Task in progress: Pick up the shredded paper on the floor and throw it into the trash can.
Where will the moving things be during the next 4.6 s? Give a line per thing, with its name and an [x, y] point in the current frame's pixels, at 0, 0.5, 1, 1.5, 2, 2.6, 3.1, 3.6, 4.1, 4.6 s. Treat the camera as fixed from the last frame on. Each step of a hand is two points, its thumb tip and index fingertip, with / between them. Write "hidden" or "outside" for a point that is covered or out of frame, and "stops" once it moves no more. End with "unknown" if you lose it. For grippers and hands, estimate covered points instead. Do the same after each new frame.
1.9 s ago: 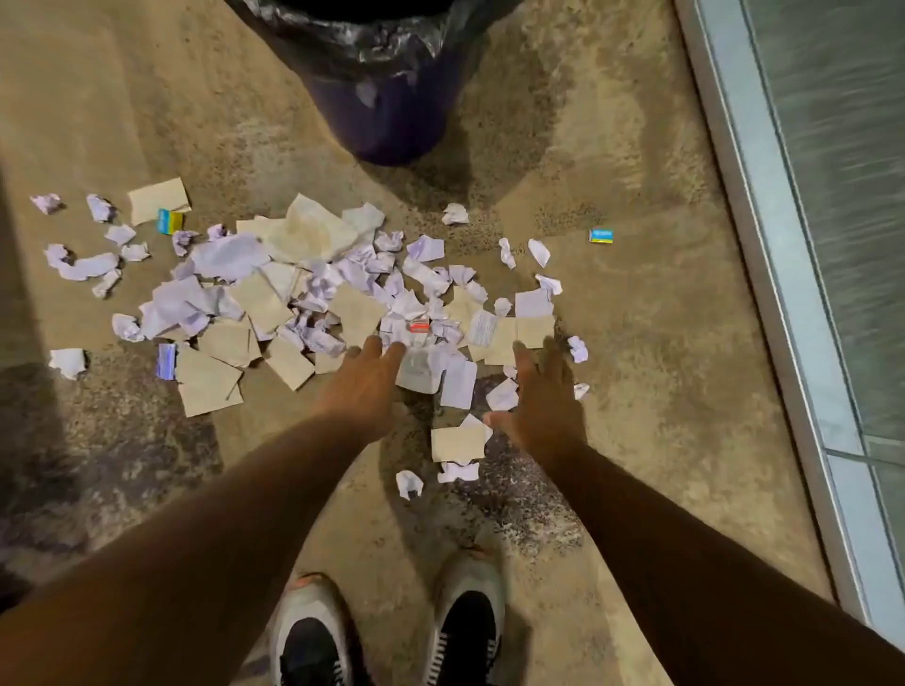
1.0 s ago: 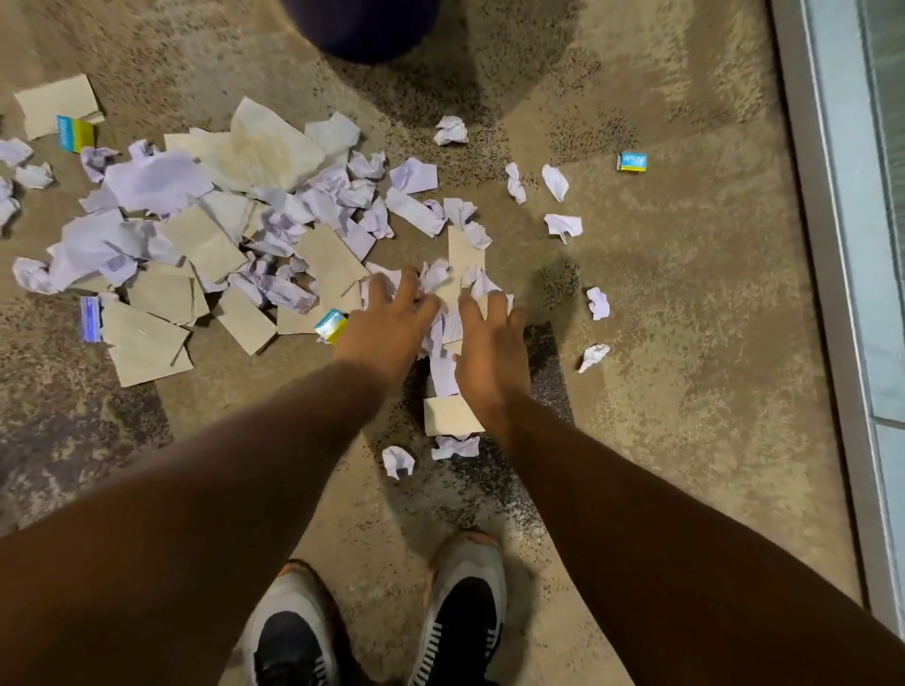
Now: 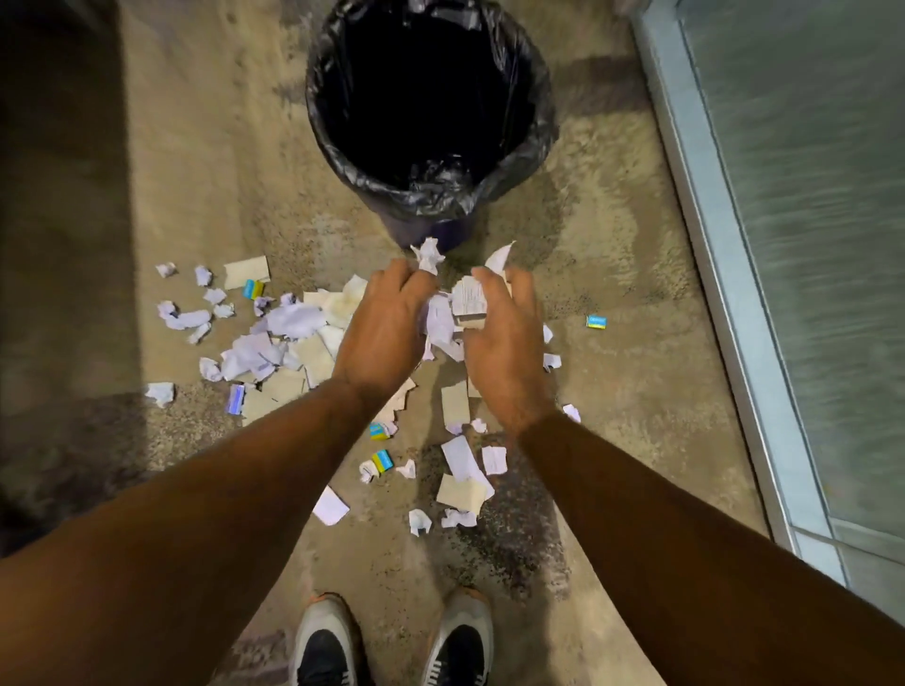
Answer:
bunch of white and tan paper scraps: [452, 300] [444, 89] [440, 147] [419, 165] [419, 165] [419, 165] [419, 165] [419, 165] hidden hidden
tan card and white paper scraps: [461, 491] [461, 491] [461, 491] [461, 491] [461, 491] [444, 468] [451, 436] [468, 163] [412, 175] hidden
left hand: [413, 311]/[435, 285] [397, 119]/[409, 39] [415, 107]/[403, 2] [427, 359]/[427, 311] [436, 531]/[416, 455] [434, 503]/[434, 465] [432, 450]/[442, 427] [410, 183]/[409, 178] [341, 191]/[358, 166] [319, 438]/[296, 420]
right hand: [478, 331]/[477, 273] [455, 139]/[474, 66] [448, 107]/[507, 13] [501, 395]/[501, 355] [468, 526]/[476, 445] [456, 486]/[444, 454] [463, 454]/[453, 421] [475, 197]/[476, 149] [443, 167]/[465, 92] [392, 450]/[383, 406]

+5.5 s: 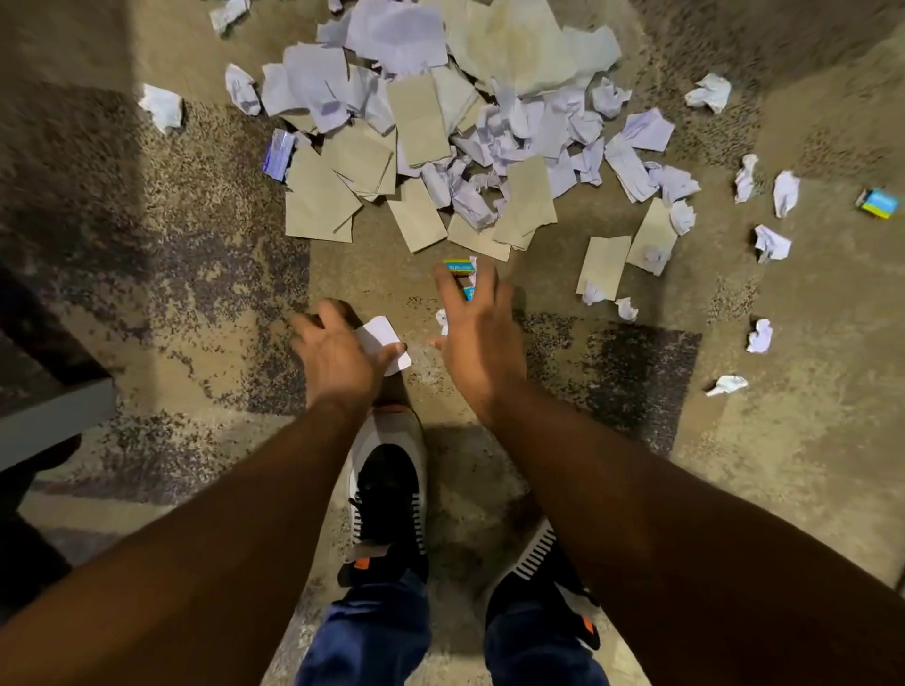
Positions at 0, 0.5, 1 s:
white paper slip with scraps: [383, 344] [406, 321] hidden
blue-yellow wrappers with paper bits: [464, 283] [465, 273] [535, 272]
left hand: [403, 347]/[339, 317] [398, 333]/[406, 316] [449, 361]/[463, 314]
right hand: [447, 347]/[449, 269] [474, 309]/[462, 306] [543, 302]/[531, 289]

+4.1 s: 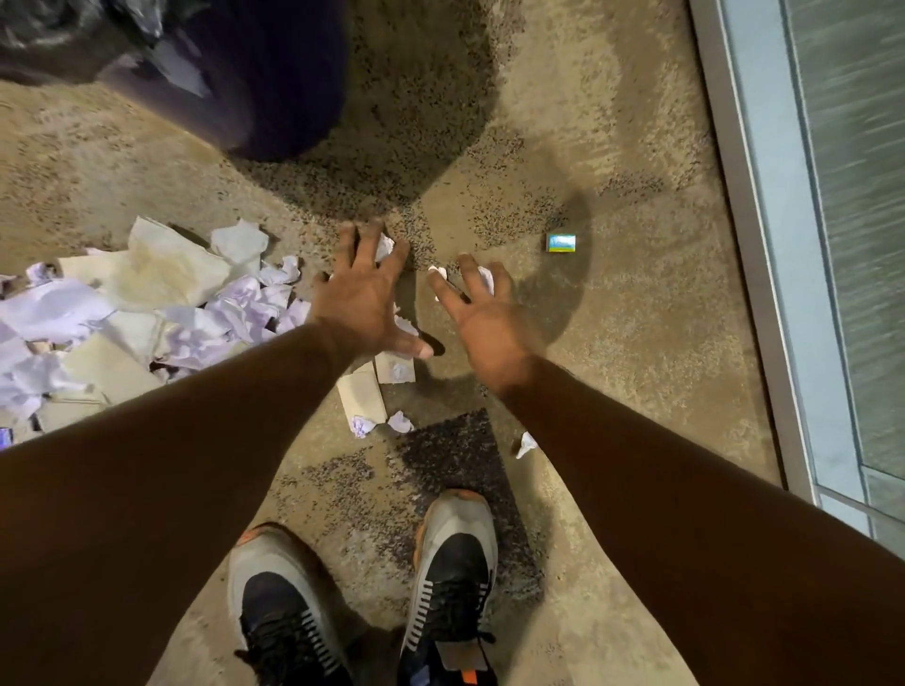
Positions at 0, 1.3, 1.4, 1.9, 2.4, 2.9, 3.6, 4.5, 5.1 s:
bunch of small crumpled white scraps: [441, 279] [402, 346] [397, 331] outside outside outside hidden hidden hidden
small blue-yellow wrapper: [561, 243] [561, 243] [561, 243] [561, 243] [561, 243] [561, 243] [561, 243] [532, 288] outside
pair of crumpled white scraps: [526, 444] [526, 444] [526, 444] [526, 444] [526, 444] [526, 444] [528, 389] [453, 350] hidden
left hand: [432, 356]/[402, 235] [397, 348]/[406, 335] [389, 337]/[404, 318] outside outside [512, 362]/[532, 309] [521, 450]/[543, 431] [454, 361]/[459, 340] outside
right hand: [509, 334]/[436, 258] [408, 368]/[402, 343] [402, 349]/[401, 315] outside outside [643, 300]/[615, 263] [575, 308]/[561, 250] [523, 322]/[515, 291] outside

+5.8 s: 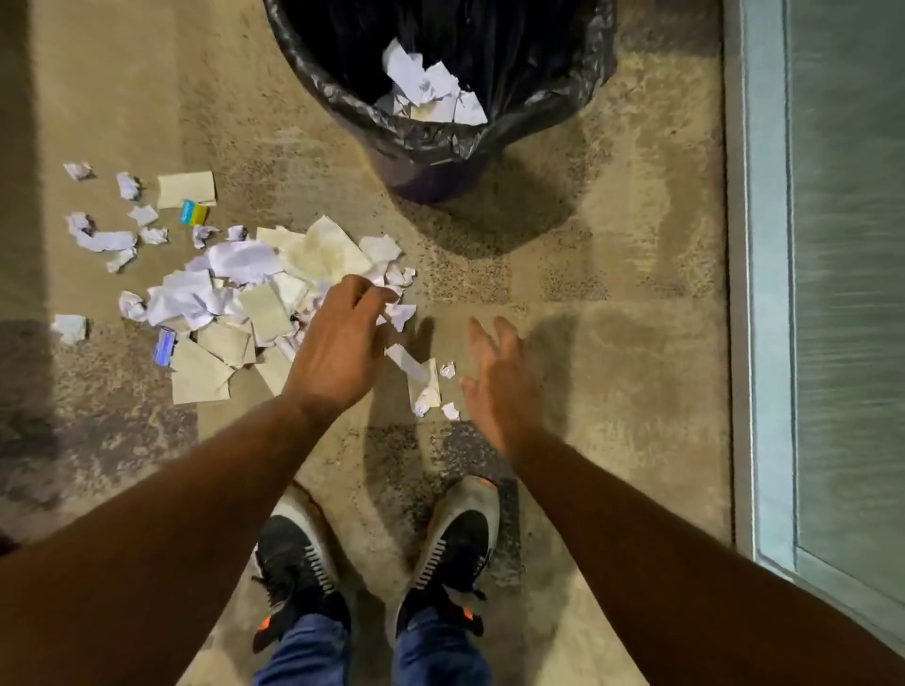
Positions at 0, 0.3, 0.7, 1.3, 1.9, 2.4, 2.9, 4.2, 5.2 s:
stained tissue with white scraps: [337, 256] [337, 256] [348, 262] [375, 302] [383, 284] [371, 32] [464, 5] hidden hidden
left hand: [383, 330]/[391, 294] [374, 383]/[371, 320] [388, 347]/[396, 245] [376, 330]/[397, 308] [381, 317]/[387, 300] [366, 111]/[375, 52] [455, 34]/outside [328, 388]/[295, 313] [303, 360]/[320, 342]
right hand: [463, 376]/[476, 314] [424, 432]/[471, 371] [403, 402]/[455, 346] [407, 352]/[427, 315] [399, 309]/[403, 278] [409, 64]/outside [488, 23]/outside [344, 368]/[345, 290] [341, 345]/[334, 333]

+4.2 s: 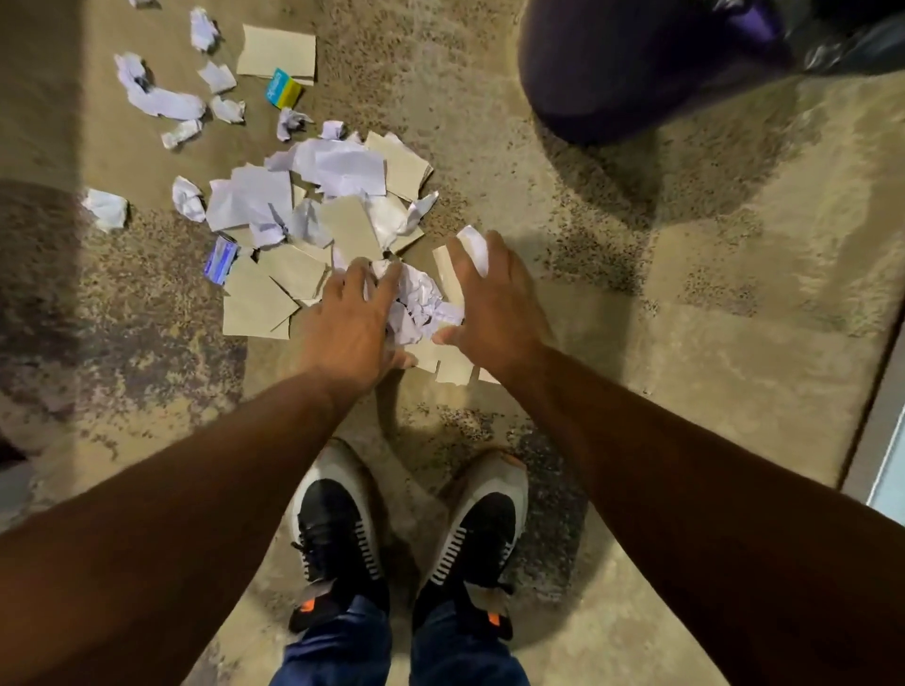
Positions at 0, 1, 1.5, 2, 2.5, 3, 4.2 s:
bunch of crumpled white paper and card: [419, 301] [427, 300] [489, 134] outside outside outside hidden
tan cardboard pieces with white slip: [460, 366] [460, 366] [460, 366] [460, 366] [460, 366] [460, 366] [462, 347]
left hand: [411, 356]/[392, 256] [394, 318]/[418, 299] [461, 176]/[485, 117] outside outside [483, 153]/[473, 84] [408, 335]/[415, 296]
right hand: [434, 335]/[459, 239] [442, 309]/[435, 291] [525, 144]/[511, 96] outside outside [567, 189]/[552, 144] [451, 367]/[486, 318]

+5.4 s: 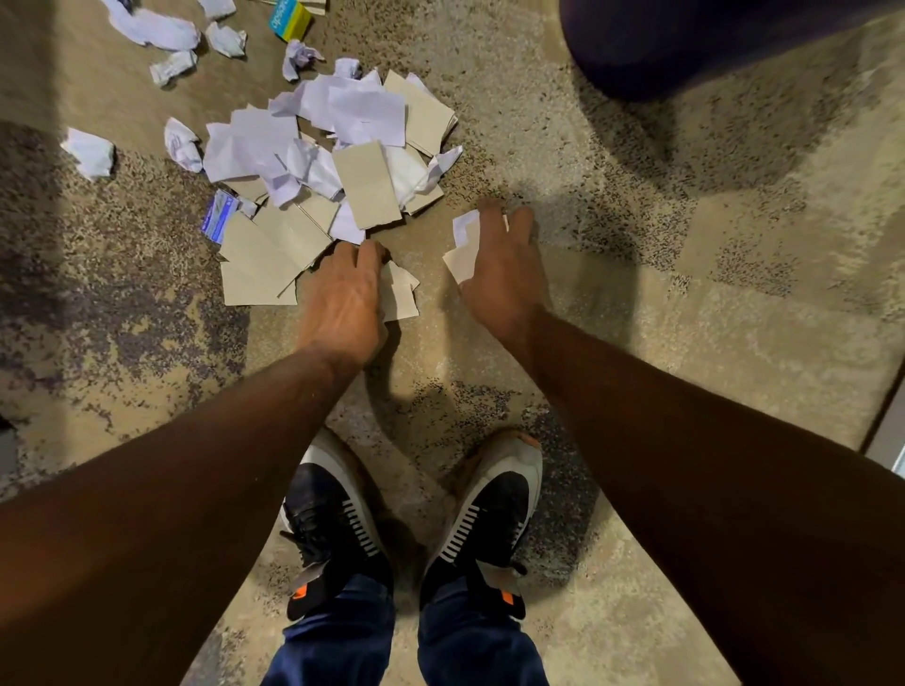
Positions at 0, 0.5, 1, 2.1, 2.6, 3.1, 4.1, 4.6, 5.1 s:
tan cardboard pieces: [396, 291] [400, 296] [404, 298] outside outside outside hidden hidden hidden
tan cardboard pieces with white slip: [465, 250] [447, 257] [448, 270] outside outside outside hidden hidden hidden
heap of white and tan paper pieces: [314, 170] [314, 170] [314, 170] [314, 170] [314, 170] [314, 170] [319, 167] [338, 176] [320, 106]
left hand: [377, 319]/[375, 255] [381, 310]/[389, 278] [384, 318]/[391, 284] unknown
right hand: [451, 277]/[485, 208] [471, 290]/[462, 253] [476, 286]/[455, 257] unknown

